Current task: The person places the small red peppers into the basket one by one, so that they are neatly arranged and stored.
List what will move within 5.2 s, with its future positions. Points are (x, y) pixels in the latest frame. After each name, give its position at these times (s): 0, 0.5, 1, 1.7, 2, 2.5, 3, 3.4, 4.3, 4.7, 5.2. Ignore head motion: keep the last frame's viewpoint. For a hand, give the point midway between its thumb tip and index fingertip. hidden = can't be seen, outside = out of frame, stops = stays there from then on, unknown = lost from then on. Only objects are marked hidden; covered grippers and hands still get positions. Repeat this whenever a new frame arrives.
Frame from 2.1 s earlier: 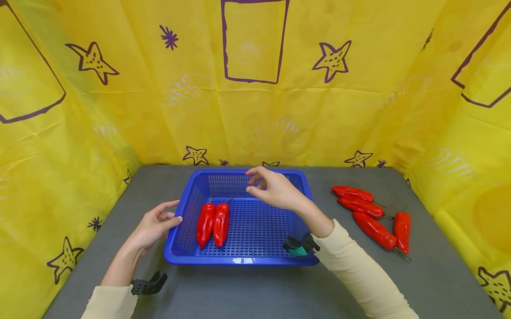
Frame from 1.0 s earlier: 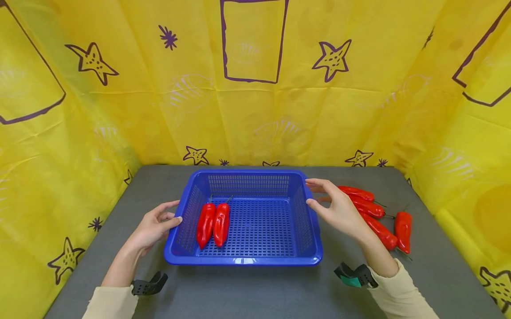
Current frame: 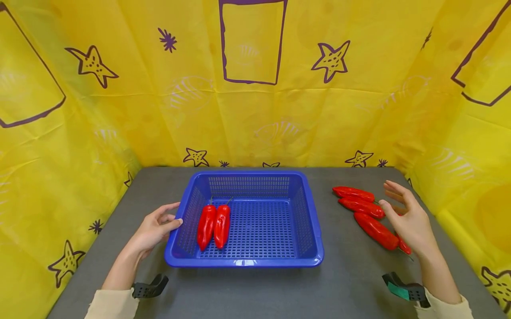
small red pepper: (405, 245) (405, 245) (405, 245) (405, 245) (403, 232) (404, 232) (404, 232) (404, 231) (403, 216) (389, 206) (370, 198)
right hand: (383, 193) (408, 199) (413, 203) (412, 215) (411, 218) (406, 220) (406, 220) (407, 219) (402, 202) (387, 194) (369, 186)

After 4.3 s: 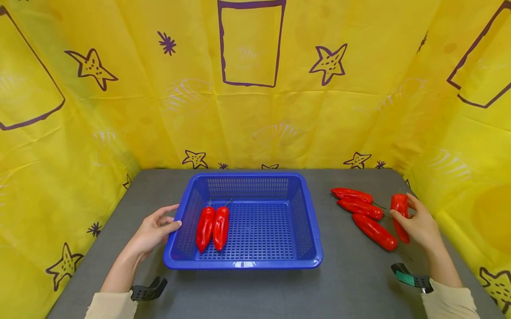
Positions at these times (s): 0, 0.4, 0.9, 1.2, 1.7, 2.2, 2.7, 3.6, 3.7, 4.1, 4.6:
small red pepper: (400, 217) (385, 208) (366, 199) (354, 196) (337, 189) (324, 183) (307, 181) (274, 190) (270, 191) (261, 196) (251, 204)
right hand: (400, 203) (385, 195) (367, 187) (355, 183) (336, 175) (321, 168) (303, 167) (266, 176) (263, 178) (254, 182) (243, 192)

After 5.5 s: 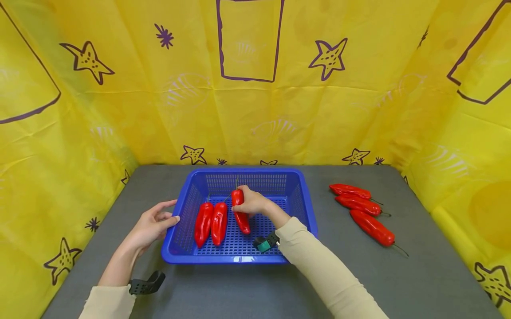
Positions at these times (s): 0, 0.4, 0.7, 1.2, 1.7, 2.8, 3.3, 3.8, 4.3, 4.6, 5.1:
small red pepper: (240, 211) (240, 214) (240, 217) (239, 219) (238, 219) (234, 222) stops
right hand: (232, 199) (232, 204) (232, 208) (232, 210) (231, 210) (230, 209) (233, 207) (234, 198) (237, 192) (244, 186) (257, 179)

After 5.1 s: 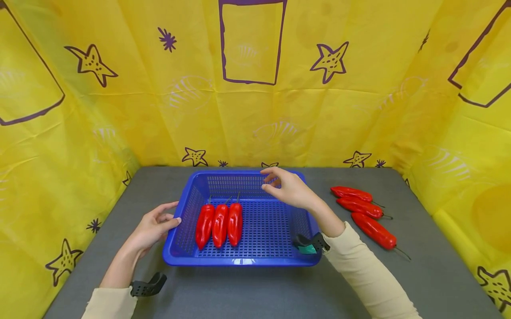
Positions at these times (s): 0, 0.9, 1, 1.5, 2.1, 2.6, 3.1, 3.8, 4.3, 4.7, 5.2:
right hand: (258, 181) (293, 178) (298, 178) (322, 185) (347, 198) (371, 211) (384, 221) (380, 234) (382, 234) (381, 231) (383, 225)

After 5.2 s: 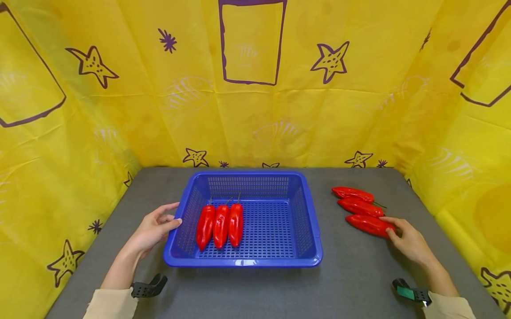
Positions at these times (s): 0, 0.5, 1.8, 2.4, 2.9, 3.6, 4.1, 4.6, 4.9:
small red pepper: (371, 226) (371, 227) (370, 226) (371, 227) (373, 228) (381, 234) stops
right hand: (385, 226) (388, 222) (395, 231) (393, 223) stops

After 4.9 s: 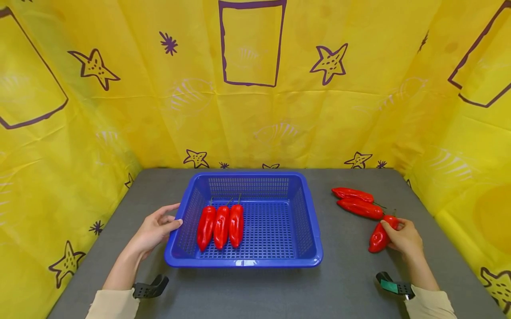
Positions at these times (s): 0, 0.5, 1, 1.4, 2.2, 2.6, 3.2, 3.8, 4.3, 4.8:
small red pepper: (382, 234) (387, 232) (381, 224) (376, 218) (362, 202) (351, 193) (335, 185) (316, 183) (302, 185) (288, 190)

